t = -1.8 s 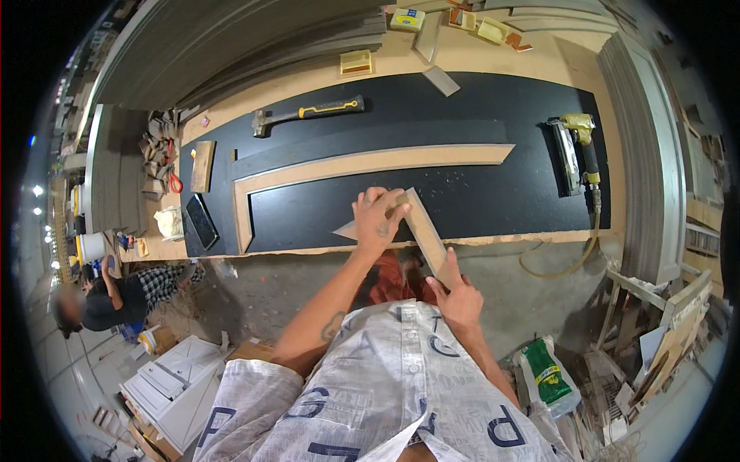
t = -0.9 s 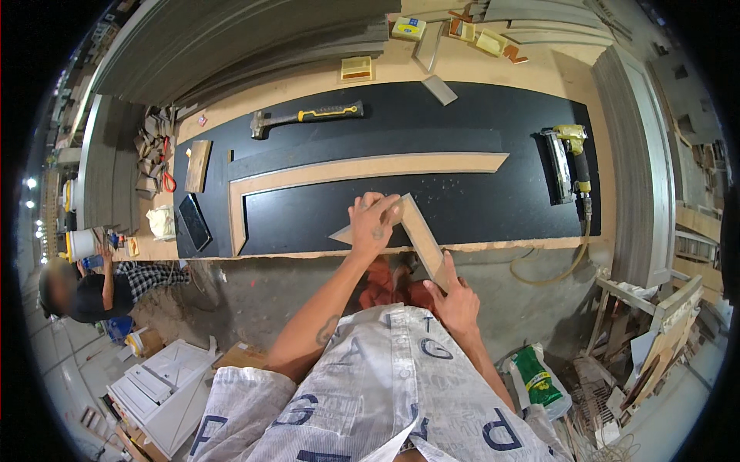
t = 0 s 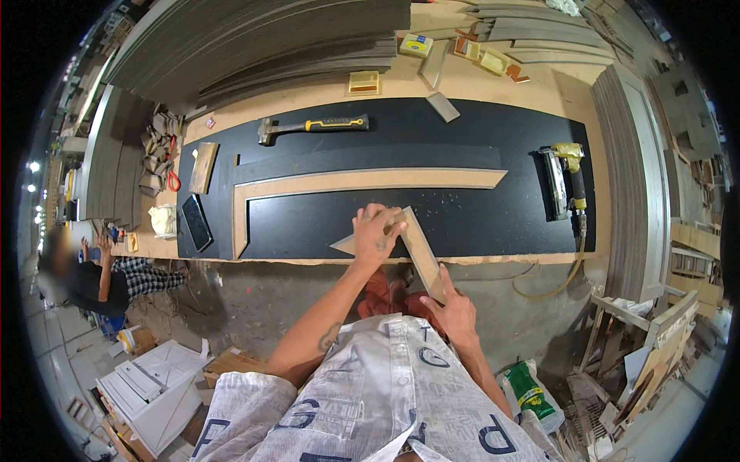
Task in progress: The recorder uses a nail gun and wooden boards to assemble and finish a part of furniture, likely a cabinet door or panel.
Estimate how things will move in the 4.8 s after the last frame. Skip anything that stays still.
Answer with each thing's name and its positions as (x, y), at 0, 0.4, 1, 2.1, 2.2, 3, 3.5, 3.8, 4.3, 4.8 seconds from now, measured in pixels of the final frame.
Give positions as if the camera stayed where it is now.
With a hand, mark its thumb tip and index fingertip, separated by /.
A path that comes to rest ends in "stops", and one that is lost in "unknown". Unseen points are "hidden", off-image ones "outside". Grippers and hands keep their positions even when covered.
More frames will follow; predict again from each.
L-shaped wooden frame half: (425, 261) (433, 261) (434, 262) (450, 293) (450, 290) (449, 286) (448, 283) (450, 281) (541, 257) (445, 245)
yellow pneumatic nail gun: (564, 174) (564, 174) (568, 172) (495, 235) (492, 234) (486, 231) (492, 227) (554, 184) (572, 183) (572, 183)
left hand: (407, 228)/(399, 213) (419, 226)/(410, 212) (417, 224)/(409, 211) (437, 238)/(431, 223) (438, 238)/(433, 223) unknown
right hand: (424, 300)/(445, 267) (435, 299)/(452, 266) (572, 185)/(588, 179) (493, 232)/(520, 236) (490, 232)/(516, 236) (485, 231)/(511, 230) (494, 229)/(521, 224) (553, 197)/(573, 195) (526, 282)/(523, 279) (562, 242)/(548, 227)

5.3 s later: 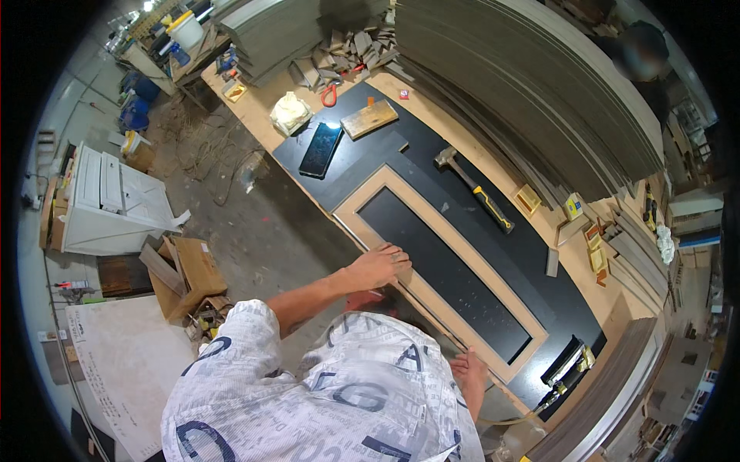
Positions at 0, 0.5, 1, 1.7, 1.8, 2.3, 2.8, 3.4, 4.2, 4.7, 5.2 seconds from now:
L-shaped wooden frame half: (428, 300) (427, 303) (431, 312) (440, 320) (439, 318) (446, 325) (478, 349) (486, 354) (465, 319) (466, 321) (467, 315)
L-shaped wooden frame half: (468, 254) (468, 254) (468, 254) (468, 254) (468, 254) (468, 254) (459, 260) (462, 262) (461, 266) (462, 268) (466, 260)
yellow pneumatic nail gun: (569, 370) (569, 370) (569, 370) (569, 370) (569, 370) (569, 370) (569, 370) (569, 370) (556, 360) stops
left hand: (395, 284)/(409, 265) (391, 284)/(406, 267) (374, 274)/(398, 262) (360, 259)/(389, 253) (359, 259)/(388, 253) (462, 312)/(480, 300) (523, 327)/(537, 295) (519, 326)/(534, 296) (524, 332)/(538, 302) (526, 335)/(539, 304) (533, 329)/(546, 299)
right hand: (474, 349)/(461, 354) (511, 358)/(535, 357) (504, 357)/(528, 356) (504, 357)/(527, 356) (503, 357)/(526, 356) (504, 356)/(525, 355) (504, 352)/(526, 347) (507, 357)/(521, 347) (556, 362)/(564, 368) (548, 355)/(552, 368) (549, 355)/(556, 367)

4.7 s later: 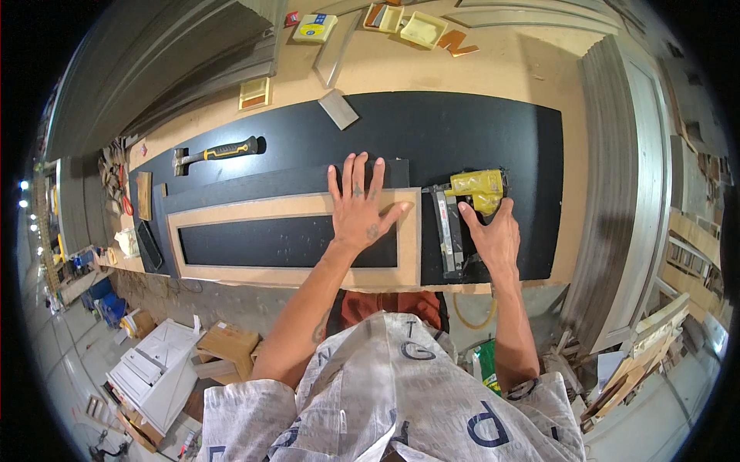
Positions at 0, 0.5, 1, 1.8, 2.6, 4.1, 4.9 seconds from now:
L-shaped wooden frame half: (283, 277) (282, 269) (279, 280) (260, 276) (252, 276) (231, 270) (225, 261)
L-shaped wooden frame half: (283, 207) (283, 194) (285, 206) (290, 178) (326, 167) (293, 147) (257, 126)
yellow pneumatic nail gun: (467, 208) (470, 200) (466, 210) (518, 179) (355, 372) (213, 298) (202, 300)
left hand: (405, 206)/(380, 162) (407, 193)/(383, 149) (405, 205)/(381, 161) (375, 201)/(355, 167) (201, 259)/(190, 227) (197, 266)/(202, 245) (194, 264)/(202, 255)
right hand: (462, 207)/(495, 210) (466, 204)/(498, 207) (465, 209)/(494, 213) (522, 195)/(548, 187) (352, 360)/(363, 361) (210, 289)/(212, 287) (189, 296)/(202, 290)

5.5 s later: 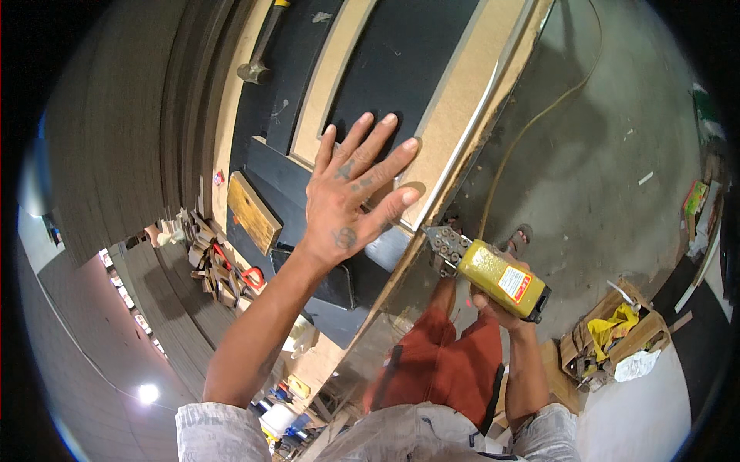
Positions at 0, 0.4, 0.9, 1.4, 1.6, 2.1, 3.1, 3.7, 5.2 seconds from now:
L-shaped wooden frame half: (468, 75) (469, 66) (490, 28) outside outside outside (529, 7) outside (452, 89)
L-shaped wooden frame half: (338, 40) (335, 43) (345, 4) outside outside outside outside outside (275, 194)
yellow pneumatic nail gun: (491, 274) (491, 273) (491, 274) (541, 302) (593, 328) (683, 254) hidden hidden hidden
pale yellow glue bag: (302, 336) (302, 336) (302, 336) (302, 336) (302, 336) (302, 336) (302, 336) (302, 336) (244, 233)
right hand: (462, 302)/(468, 273) (463, 303)/(470, 271) (462, 305)/(472, 272) (511, 304)/(527, 280) (571, 324)/(591, 312) (660, 269)/(674, 239) unknown

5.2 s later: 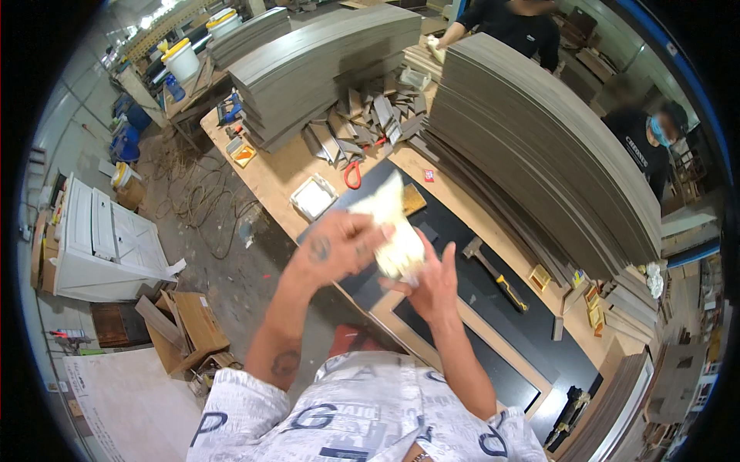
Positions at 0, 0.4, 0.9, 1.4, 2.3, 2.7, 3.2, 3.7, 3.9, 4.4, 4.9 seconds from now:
pale yellow glue bag: (393, 231) (469, 330) (465, 330) (403, 304) (383, 303) (388, 298) (402, 285) (423, 268) (429, 266) (447, 284) (482, 314)
left hand: (389, 232)/(361, 257) (310, 283)/(321, 292) (300, 226)/(292, 240) (297, 226)/(289, 241) (298, 225)/(295, 239) (296, 224)/(294, 238) (295, 226)/(287, 242) (294, 224)/(287, 240) (293, 225)/(288, 243) (282, 234)/(284, 241) (331, 389)/(330, 396)
right hand: (453, 245)/(410, 232) (512, 291)/(473, 268) (517, 323)/(470, 294) (426, 302)/(429, 295) (408, 311)/(417, 296) (412, 305)/(421, 291) (423, 291)/(433, 280) (439, 273)/(449, 264) (442, 273)/(452, 264) (452, 288)/(461, 277) (479, 314)/(488, 304)

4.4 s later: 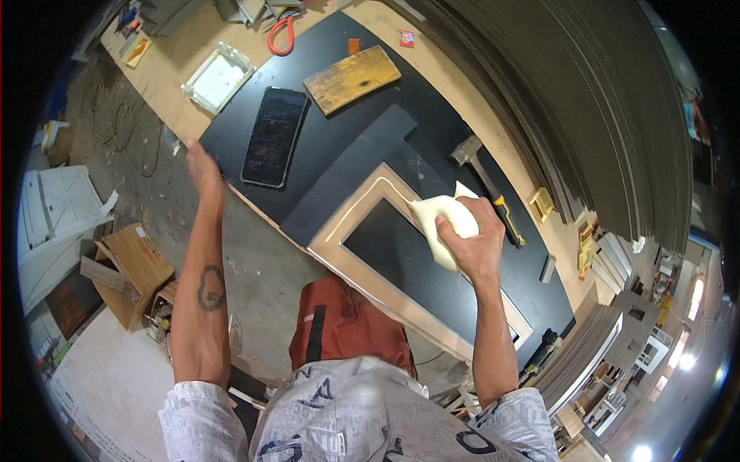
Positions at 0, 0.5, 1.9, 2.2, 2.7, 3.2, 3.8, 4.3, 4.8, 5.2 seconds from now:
pale yellow glue bag: (444, 225) (475, 262) (527, 341) (531, 349) (529, 361) (506, 384) (492, 381) (470, 358) (441, 323) (414, 292)
left hand: (189, 139)/(198, 144) (281, 317)/(281, 324) (325, 319)/(315, 315) (325, 329)/(317, 325) (320, 313)/(309, 308) (312, 292)/(300, 283) (286, 308)/(281, 303) (271, 326)/(270, 324) (271, 333)/(274, 333) (274, 340)/(278, 340)
right hand: (442, 219)/(456, 203) (473, 258)/(486, 244) (529, 339)/(536, 329) (534, 346)/(542, 338) (532, 359)/(540, 352) (509, 381)/(517, 376) (494, 379)/(503, 372) (472, 356)/(484, 345) (442, 319)/(455, 303) (413, 285)/(423, 266)

